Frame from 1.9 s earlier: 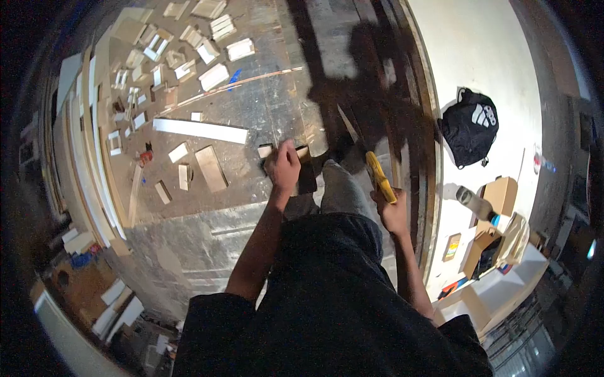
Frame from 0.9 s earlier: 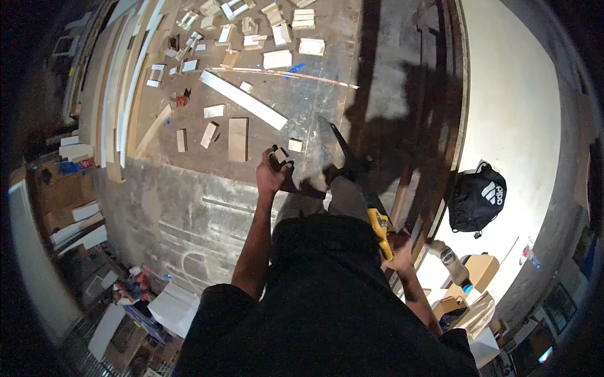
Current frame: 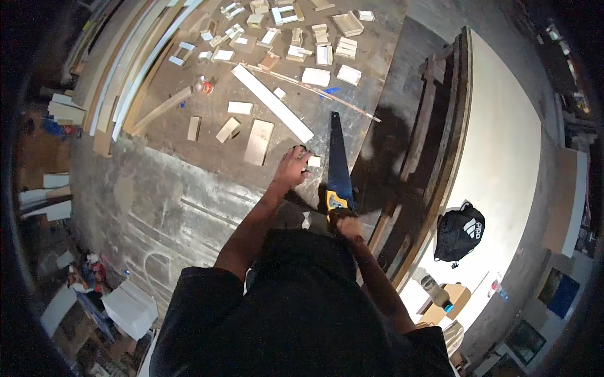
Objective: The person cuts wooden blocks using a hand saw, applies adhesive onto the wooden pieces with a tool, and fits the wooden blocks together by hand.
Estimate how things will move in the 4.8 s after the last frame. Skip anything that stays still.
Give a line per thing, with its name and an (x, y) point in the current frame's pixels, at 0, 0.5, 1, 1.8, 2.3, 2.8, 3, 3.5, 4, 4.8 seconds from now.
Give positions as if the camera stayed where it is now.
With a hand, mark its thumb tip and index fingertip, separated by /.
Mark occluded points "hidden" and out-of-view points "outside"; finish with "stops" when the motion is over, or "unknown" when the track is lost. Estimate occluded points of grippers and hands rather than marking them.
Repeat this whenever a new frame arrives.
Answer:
hand saw with yellow handle: (339, 172) (326, 164) (325, 160) (323, 123) stops
small square wooden block: (304, 164) (286, 169) (243, 188) (206, 172) (120, 117) (108, 113) (106, 116) (127, 120) (133, 113) (136, 110)
small rough-edged wooden block: (314, 161) (314, 161) (314, 161) (293, 153) (192, 138) (156, 139) (160, 141) (201, 141) (221, 126) (205, 119)
left hand: (309, 176)/(313, 154) (289, 174)/(286, 160) (251, 193)/(243, 182) (208, 193)/(202, 156) (119, 134)/(124, 98) (103, 135)/(114, 100) (102, 140)/(112, 100) (128, 142)/(130, 98) (127, 124)/(144, 90) (129, 114)/(141, 93)
right hand: (338, 223)/(340, 225) (311, 211)/(317, 209) (306, 209)/(315, 201) (283, 163)/(291, 149) (132, 133)/(146, 114) (99, 148)/(104, 120) (97, 154)/(108, 119) (130, 146)/(154, 108) (146, 119)/(180, 90) (136, 118)/(159, 82)

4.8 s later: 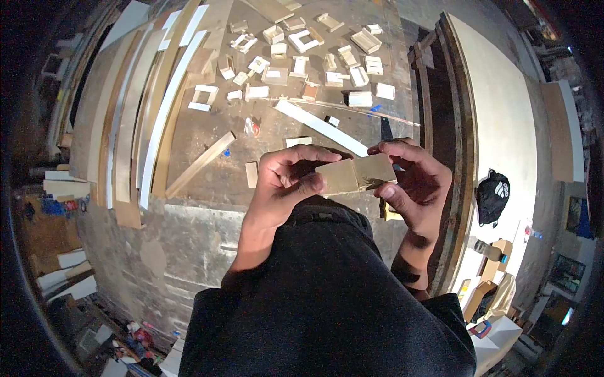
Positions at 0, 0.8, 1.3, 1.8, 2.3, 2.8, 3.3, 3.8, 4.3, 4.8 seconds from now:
small square wooden block: (337, 177) (336, 175) (338, 162) (335, 161) (336, 166) (323, 167) (296, 167) (296, 165) (285, 161) (292, 172)
small rough-edged wooden block: (375, 171) (370, 173) (370, 160) (365, 158) (368, 164) (358, 166) (344, 165) (331, 178) (330, 184) (330, 177)
left hand: (326, 184)/(328, 155) (327, 174)/(331, 154) (339, 179)/(335, 142) (332, 169)/(329, 141) (338, 177)/(332, 145) (320, 180)/(316, 150) (299, 174)/(297, 160) (296, 172)/(295, 158) (278, 164)/(288, 152) (298, 181)/(291, 161)
right hand: (379, 189)/(385, 145) (363, 195)/(371, 150) (362, 178)/(374, 140) (354, 175)/(366, 142) (356, 179)/(369, 146) (358, 174)/(365, 149) (363, 152)/(345, 155) (344, 168)/(325, 177) (346, 172)/(326, 173) (348, 170)/(330, 171)

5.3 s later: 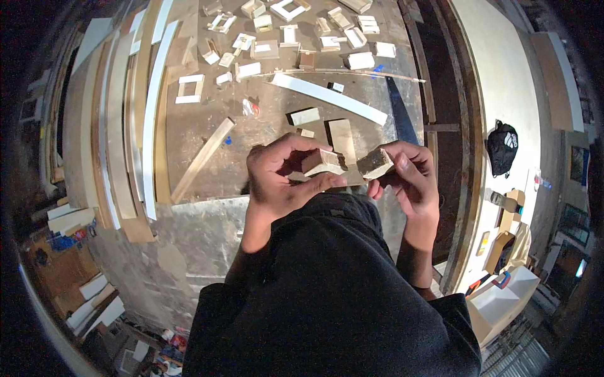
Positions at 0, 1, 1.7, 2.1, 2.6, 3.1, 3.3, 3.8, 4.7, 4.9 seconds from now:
small square wooden block: (323, 163) (304, 193) (330, 202) (361, 207) (375, 178) (371, 150) (365, 136) (333, 120) (292, 151) (299, 152)
small rough-edged wooden block: (375, 163) (358, 202) (373, 234) (384, 226) (394, 196) (389, 169) (387, 157) (366, 128) (369, 142) (376, 137)
left hand: (337, 174)/(321, 151) (300, 204)/(301, 157) (327, 224)/(331, 167) (354, 235)/(363, 176) (374, 203)/(378, 151) (372, 180)/(375, 124) (363, 168)/(364, 118) (339, 145)/(333, 101) (302, 165)/(291, 138) (309, 163)/(300, 143)
right hand: (400, 155)/(376, 154) (385, 192)/(370, 200) (394, 218)/(385, 235) (400, 201)/(389, 225) (415, 176)/(390, 193) (374, 179)/(387, 165) (365, 168)/(374, 153) (360, 135)/(355, 128) (370, 146)/(369, 141) (392, 136)/(366, 133)

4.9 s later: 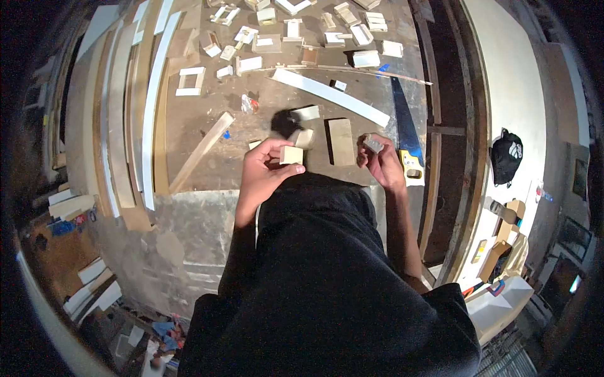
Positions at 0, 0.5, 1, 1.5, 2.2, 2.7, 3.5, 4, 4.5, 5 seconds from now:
small square wooden block: (292, 156) (264, 152) (233, 159) (210, 163) (183, 177) (186, 171) (206, 191) (224, 200) (239, 206) (241, 227)
small rough-edged wooden block: (373, 144) (345, 176) (366, 148) stops
flat glue spreader stick: hidden (244, 101) (244, 101) (244, 101) (243, 101) (249, 100) (270, 189) (291, 229) (299, 245) (297, 238)
left hand: (301, 168)/(293, 147) (271, 165)/(265, 141) (240, 174)/(235, 145) (220, 175)/(210, 151) (196, 186)/(180, 164) (199, 183)/(179, 151) (205, 215)/(196, 165) (230, 233)/(221, 179) (244, 232)/(227, 182) (249, 249)/(229, 206)
right hand: (389, 144)/(363, 138) (373, 185)/(322, 156) (365, 154)/(370, 153) (297, 121)/(306, 112) (246, 101)/(252, 99) (250, 100)/(256, 98) (293, 218)/(299, 205) (322, 282)/(333, 272) (324, 291)/(339, 287) (326, 275)/(327, 272)

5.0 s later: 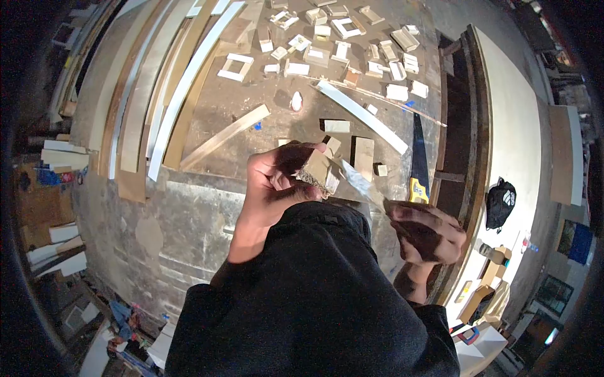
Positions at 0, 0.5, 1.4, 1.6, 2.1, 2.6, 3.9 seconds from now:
small square wooden block: (319, 172) (308, 180) (357, 184) (374, 183) (392, 167) (390, 151) (215, 89)
flat glue spreader stick: (370, 191) (348, 218) (410, 216) (417, 213) (431, 208) (425, 184) (315, 93)
left hand: (318, 197)/(313, 148) (309, 204)/(306, 156) (362, 210)/(344, 159) (379, 204)/(368, 158) (394, 185)/(390, 146) (391, 167)/(384, 129) (213, 102)/(212, 79)
right hand: (398, 224)/(402, 218) (374, 246)/(383, 244) (431, 242)/(441, 234) (439, 233)/(449, 233) (453, 227)/(459, 224) (452, 205)/(454, 205) (320, 96)/(327, 101)

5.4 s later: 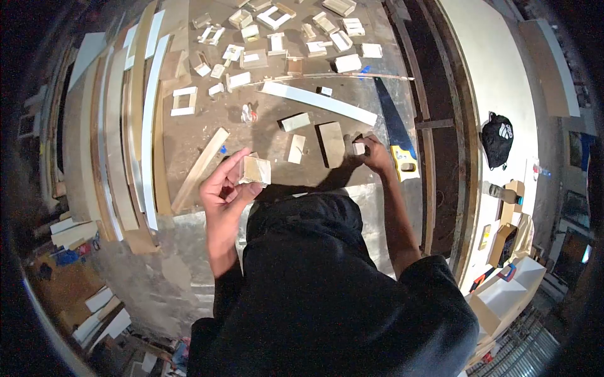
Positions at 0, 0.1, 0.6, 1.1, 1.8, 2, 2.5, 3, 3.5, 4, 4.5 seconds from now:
small square wooden block: (255, 171) (270, 175) (312, 188) (249, 183) (215, 169) (222, 163) (234, 154) (234, 151) (232, 154) (231, 151) (233, 141)
small rough-edged wooden block: (360, 148) (361, 143) (357, 181) (280, 170) (235, 174) (240, 174) (253, 169) (252, 163) (251, 157) (252, 157) (257, 144)
left hand: (263, 186)/(246, 150) (274, 189)/(258, 156) (315, 209)/(304, 154) (256, 206)/(243, 153) (219, 193)/(208, 136) (223, 187)/(215, 134) (233, 178)/(226, 133) (232, 172)/(224, 126) (231, 187)/(220, 132) (240, 181)/(228, 144) (241, 175)/(229, 130)
right hand: (360, 158)/(359, 142) (359, 156)/(360, 138) (366, 195)/(368, 149) (288, 209)/(286, 144) (253, 199)/(245, 158) (255, 195)/(244, 156) (260, 197)/(262, 155) (264, 184)/(258, 154) (260, 183)/(266, 134) (261, 180)/(269, 140) (260, 166)/(277, 124)

